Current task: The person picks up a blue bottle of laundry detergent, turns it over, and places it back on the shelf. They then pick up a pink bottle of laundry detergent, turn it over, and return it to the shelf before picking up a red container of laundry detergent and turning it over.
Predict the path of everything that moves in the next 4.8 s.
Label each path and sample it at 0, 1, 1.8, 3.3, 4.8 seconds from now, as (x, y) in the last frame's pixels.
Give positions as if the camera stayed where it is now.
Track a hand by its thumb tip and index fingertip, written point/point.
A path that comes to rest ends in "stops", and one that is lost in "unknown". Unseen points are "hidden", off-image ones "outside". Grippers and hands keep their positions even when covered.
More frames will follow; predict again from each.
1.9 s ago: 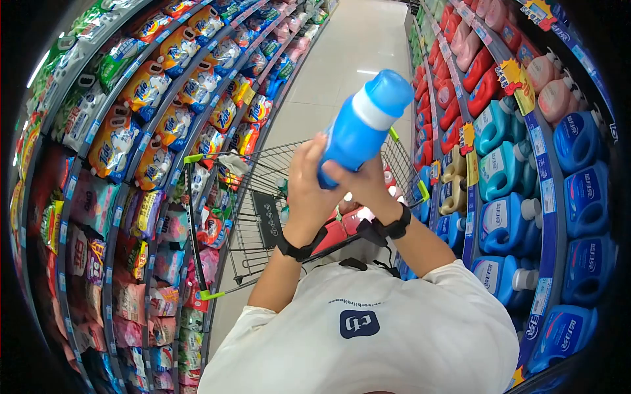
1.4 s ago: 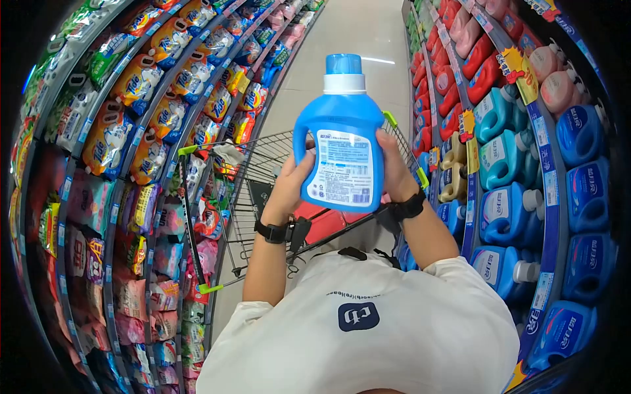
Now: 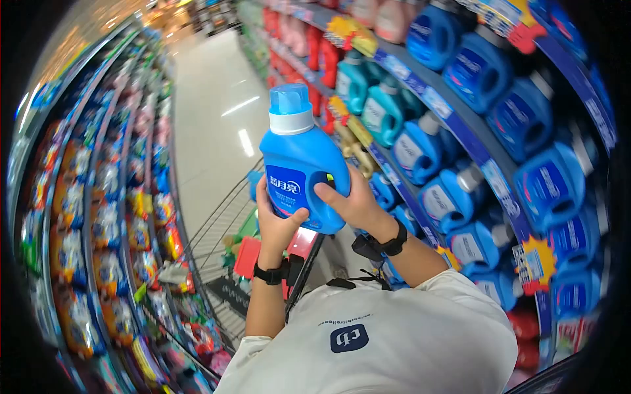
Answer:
blue detergent bottle with cap: (304, 167) (505, 157) (511, 108) (510, 123) (510, 123)
left hand: (308, 210)/(269, 174) (508, 184)/(491, 134) (508, 114)/(494, 82) (484, 116)/(478, 94) (254, 269)/(254, 267)
right hand: (318, 187)/(318, 156) (543, 191)/(546, 176) (533, 128)/(558, 116) (495, 172)/(498, 165) (292, 232)/(289, 228)

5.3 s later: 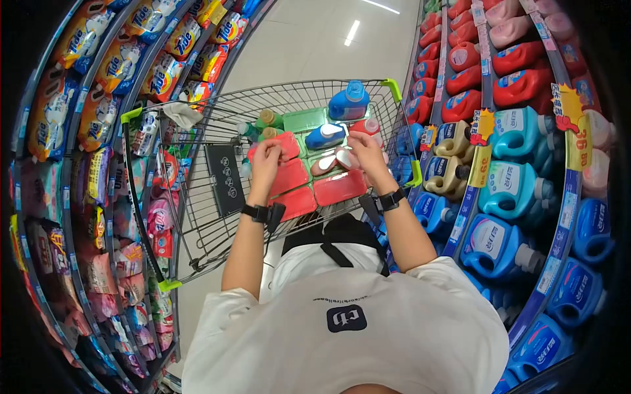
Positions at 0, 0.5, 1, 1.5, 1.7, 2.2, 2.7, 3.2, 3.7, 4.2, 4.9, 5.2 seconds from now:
blue detergent bottle with cap: (348, 103) (348, 103) (350, 102) (366, 100) (368, 103) (361, 109) (305, 110) (252, 64) (303, 58) (352, 84) (370, 90) (355, 22)
left hand: (278, 146)/(280, 143) (320, 110)/(323, 103) (325, 112)/(335, 101) (337, 108)/(340, 108) (329, 111)/(331, 112) (338, 118)/(334, 99) (274, 115)/(294, 114) (177, 97)/(227, 72) (183, 95)/(252, 56) (238, 100)/(297, 79) (335, 129)/(320, 85) (401, 105)/(274, 32)
right hand: (351, 139)/(349, 135) (352, 117)/(349, 115) (332, 114)/(334, 112) (355, 104)/(353, 107) (365, 104)/(364, 107) (374, 113)/(376, 116) (328, 104)/(328, 95) (304, 66)/(301, 41) (402, 88)/(377, 33) (426, 150)/(419, 57) (452, 159)/(439, 69) (397, 152)/(471, 45)

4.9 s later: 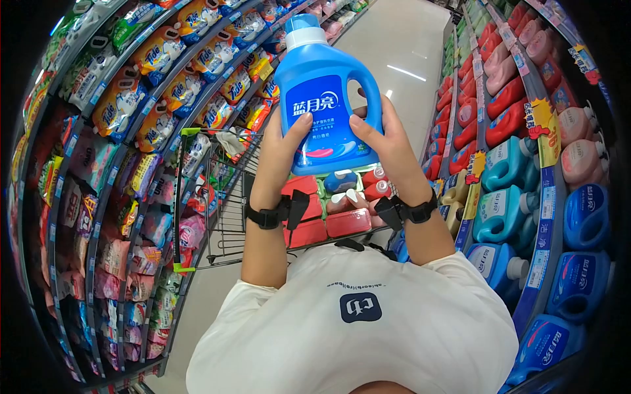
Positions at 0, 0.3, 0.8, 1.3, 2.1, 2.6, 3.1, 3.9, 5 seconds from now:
blue detergent bottle with cap: (325, 103) (312, 76) (358, 105) (330, 102) (326, 104) (327, 101) (328, 102) (324, 111) (348, 114)
left hand: (305, 112)/(308, 105) (325, 100)/(288, 80) (301, 112)/(297, 90) (288, 113)/(296, 107) (284, 114)/(291, 112) (282, 111)/(294, 110) (284, 115)/(293, 114) (303, 125)/(328, 109) (320, 130)/(309, 110)
right hand: (351, 118)/(361, 92) (333, 123)/(370, 75) (403, 94)/(362, 88) (384, 95)/(360, 84) (367, 104)/(358, 82) (364, 103)/(359, 78) (366, 104)/(361, 80) (353, 107)/(354, 85) (384, 106)/(370, 101)

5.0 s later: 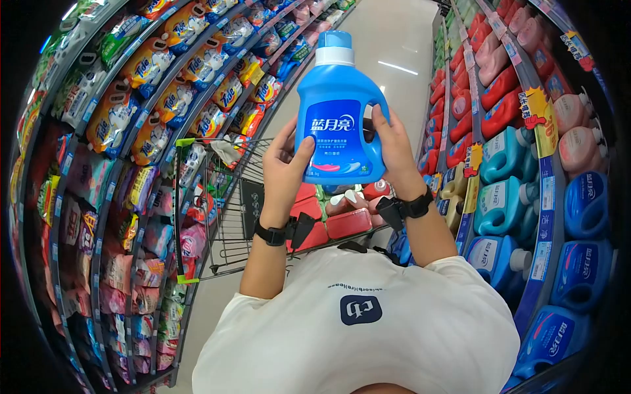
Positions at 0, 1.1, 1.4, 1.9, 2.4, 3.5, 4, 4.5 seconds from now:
blue detergent bottle with cap: (340, 118) (359, 111) (370, 105) (409, 98) (509, 138) (579, 265) (577, 270) (575, 273)
right hand: (377, 107)/(363, 103) (393, 104)/(381, 100) (404, 100)/(393, 96) (445, 97)/(434, 91) (541, 153)/(534, 154) unknown

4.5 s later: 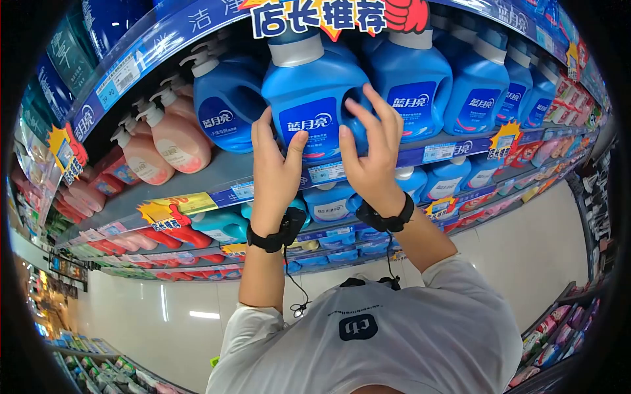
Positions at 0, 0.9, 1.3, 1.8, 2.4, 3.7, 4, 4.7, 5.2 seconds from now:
blue detergent bottle with white pump: hidden (272, 389) (272, 389) (272, 389) (272, 389) outside outside outside outside
left hand: (305, 131)/(276, 109) (259, 307)/(258, 306) (282, 374)/(280, 373) outside outside outside outside outside outside
right hand: (348, 129)/(351, 103) (273, 267)/(270, 268) (263, 359)/(261, 361) outside (269, 378)/(261, 378) outside outside outside outside

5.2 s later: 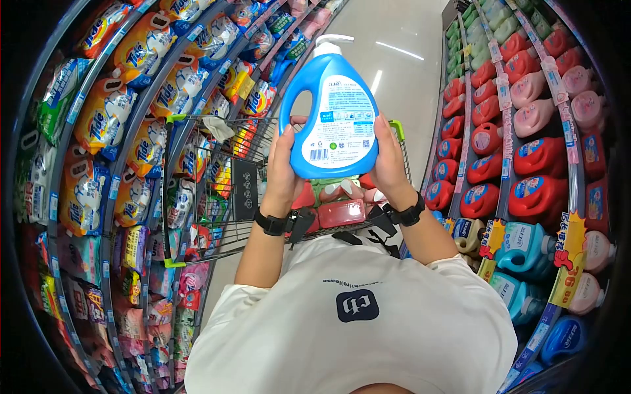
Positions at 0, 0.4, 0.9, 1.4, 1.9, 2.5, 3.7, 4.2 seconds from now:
blue detergent bottle with white pump: (331, 114) (317, 102) (340, 108) (320, 116) (322, 112) (332, 106) (435, 144) (538, 242)
left hand: (285, 126)/(305, 117) (319, 132)/(297, 113) (309, 137)/(289, 101) (285, 126)/(280, 108) (266, 123)/(279, 104) unknown
right hand: (379, 119)/(359, 103) (349, 119)/(361, 93) (369, 110)/(339, 100) (358, 103)/(343, 92) (362, 98)/(345, 90) (370, 93)/(353, 87) (476, 159)/(463, 143) (558, 274)/(555, 254)

